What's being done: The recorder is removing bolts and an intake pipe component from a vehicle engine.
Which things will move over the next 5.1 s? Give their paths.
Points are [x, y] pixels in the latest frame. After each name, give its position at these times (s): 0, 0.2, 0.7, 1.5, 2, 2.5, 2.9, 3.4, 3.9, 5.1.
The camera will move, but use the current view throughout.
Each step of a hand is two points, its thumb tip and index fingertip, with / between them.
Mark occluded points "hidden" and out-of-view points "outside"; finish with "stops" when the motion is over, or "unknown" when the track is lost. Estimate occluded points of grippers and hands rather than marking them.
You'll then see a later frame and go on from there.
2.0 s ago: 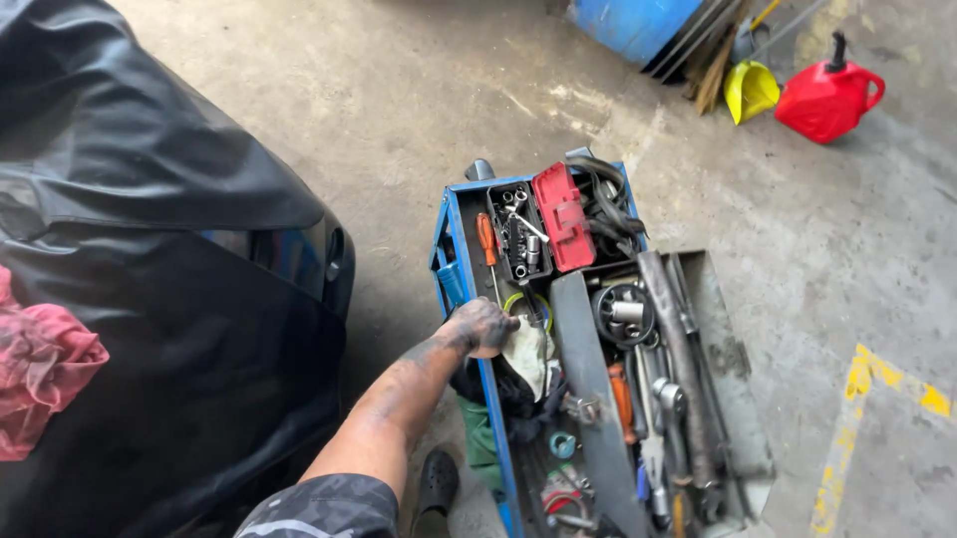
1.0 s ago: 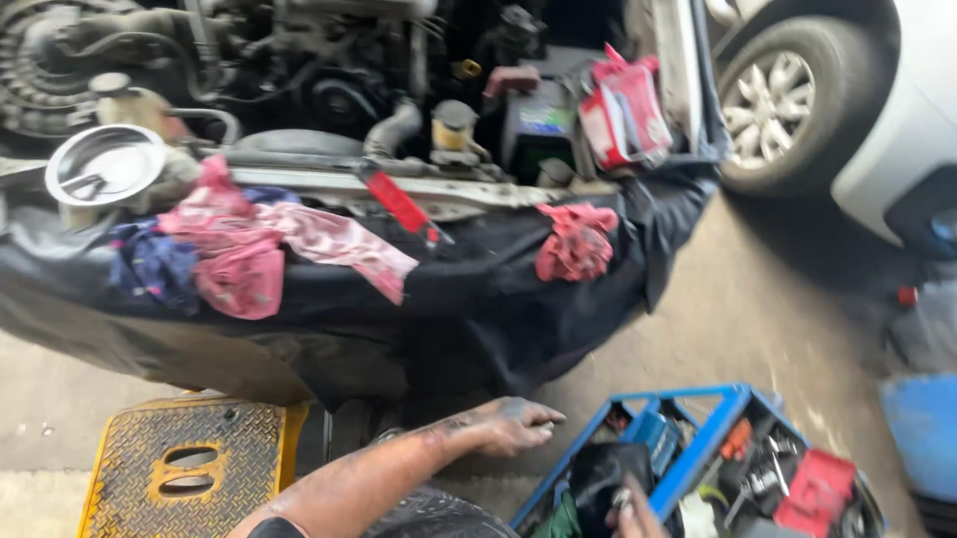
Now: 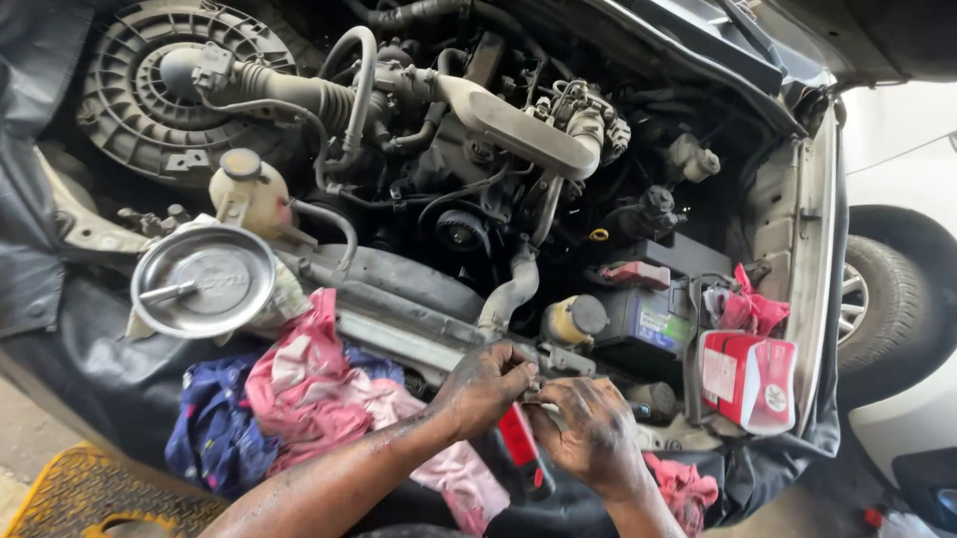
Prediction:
ratchet wrench with socket: [535, 396] [524, 353] [525, 290] [586, 202] [567, 189] [578, 192] [588, 198] [579, 194] [580, 213] [644, 459]
left hand: [532, 369]/[528, 372] [524, 318]/[526, 326] [523, 263]/[520, 274] [546, 188]/[553, 194] [535, 195]/[554, 200] [542, 183]/[552, 192] [548, 188]/[558, 190] [541, 192]/[555, 196] [551, 191]/[559, 205] [545, 194]/[547, 205]
right hand: [531, 413]/[539, 395] [530, 365]/[538, 349] [524, 302]/[533, 285] [596, 199]/[602, 198] [560, 177]/[575, 174] [618, 180]/[610, 187] [704, 172]/[659, 158] [669, 160]/[645, 147] [602, 208]/[596, 206] [686, 447]/[683, 440]

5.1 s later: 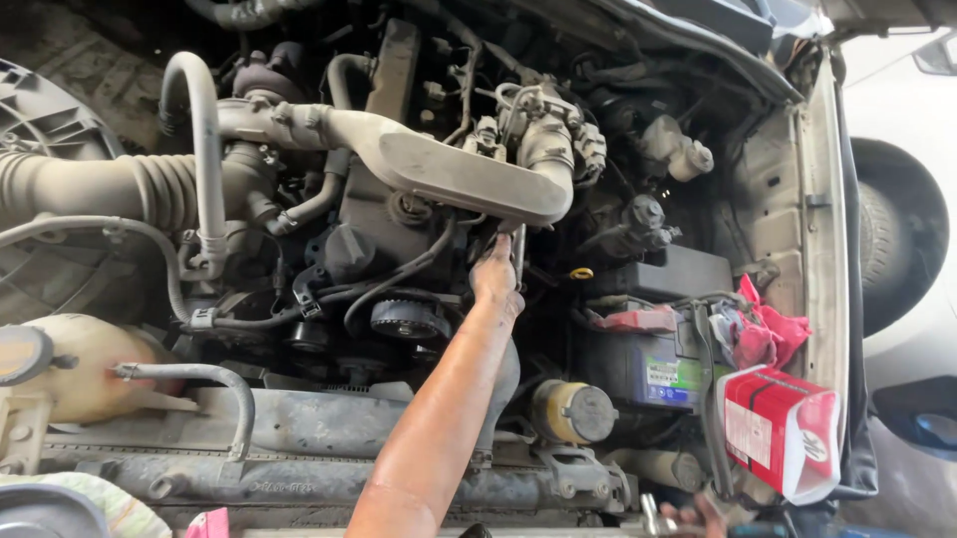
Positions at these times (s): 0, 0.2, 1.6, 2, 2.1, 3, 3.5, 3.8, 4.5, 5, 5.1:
ratchet wrench with socket: [676, 526] hidden hidden hidden hidden [581, 313] [534, 290] [518, 279] [507, 276] [516, 291] [516, 294]
left hand: [509, 235]/[514, 249] [505, 230]/[505, 241] [513, 235]/[510, 245] [516, 235]/[514, 245] [514, 234]/[519, 246] [521, 295]/[523, 303] [471, 262]/[466, 241] [473, 292]/[499, 260] [474, 282]/[488, 251] [500, 288]/[481, 251] [501, 287]/[479, 252]

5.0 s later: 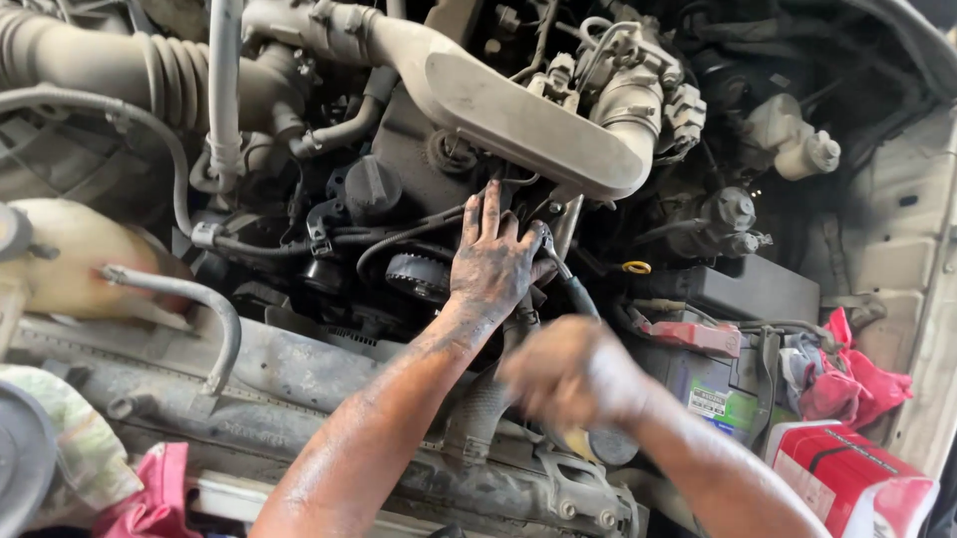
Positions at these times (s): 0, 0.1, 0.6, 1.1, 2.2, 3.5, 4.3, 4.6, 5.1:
ratchet wrench with socket: [568, 278] [568, 281] [558, 270] [565, 291] [560, 245] [619, 281] [692, 374] [674, 378] [668, 378]
left hand: [551, 272]/[536, 225] [552, 270]/[534, 225] [543, 270]/[527, 225] [545, 265]/[530, 223] [527, 239]/[528, 212] [539, 265]/[531, 242] [550, 259]/[532, 243] [549, 265]/[541, 247] [566, 247]/[545, 224]
right hand: [511, 397]/[510, 377] [487, 450]/[502, 429] [520, 348]/[522, 356] [523, 364]/[526, 363] [584, 275]/[583, 253] [616, 296]/[622, 280] [683, 387]/[684, 376] [666, 386]/[668, 376] [662, 390]/[661, 377]

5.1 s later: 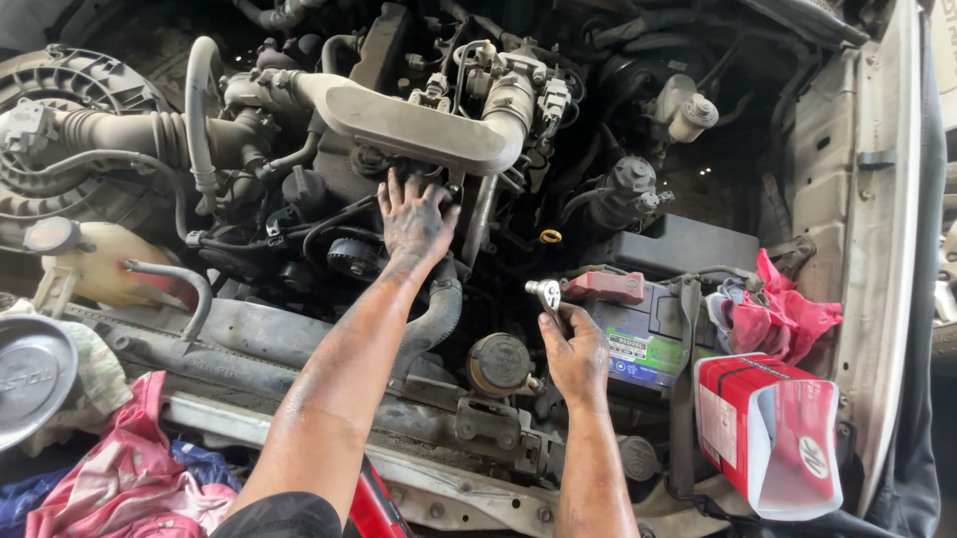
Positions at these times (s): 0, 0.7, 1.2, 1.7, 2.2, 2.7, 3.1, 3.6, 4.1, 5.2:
left hand: [458, 209]/[443, 195] [456, 190]/[441, 205] [450, 182]/[445, 199] [459, 190]/[447, 199] [454, 188]/[449, 201] stops

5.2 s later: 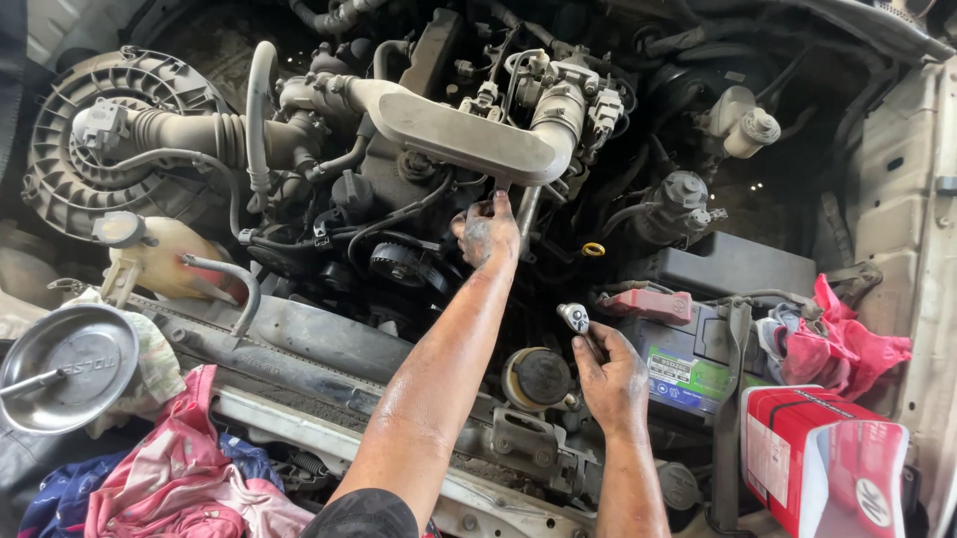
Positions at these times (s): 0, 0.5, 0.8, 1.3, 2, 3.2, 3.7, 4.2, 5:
left hand: [501, 191]/[492, 206] [508, 195]/[495, 205] [499, 191]/[493, 206] [505, 193]/[493, 205] [501, 188]/[497, 207] [500, 189]/[495, 207] [501, 193]/[496, 209] [496, 189]/[495, 207] [831, 363]/[821, 349]

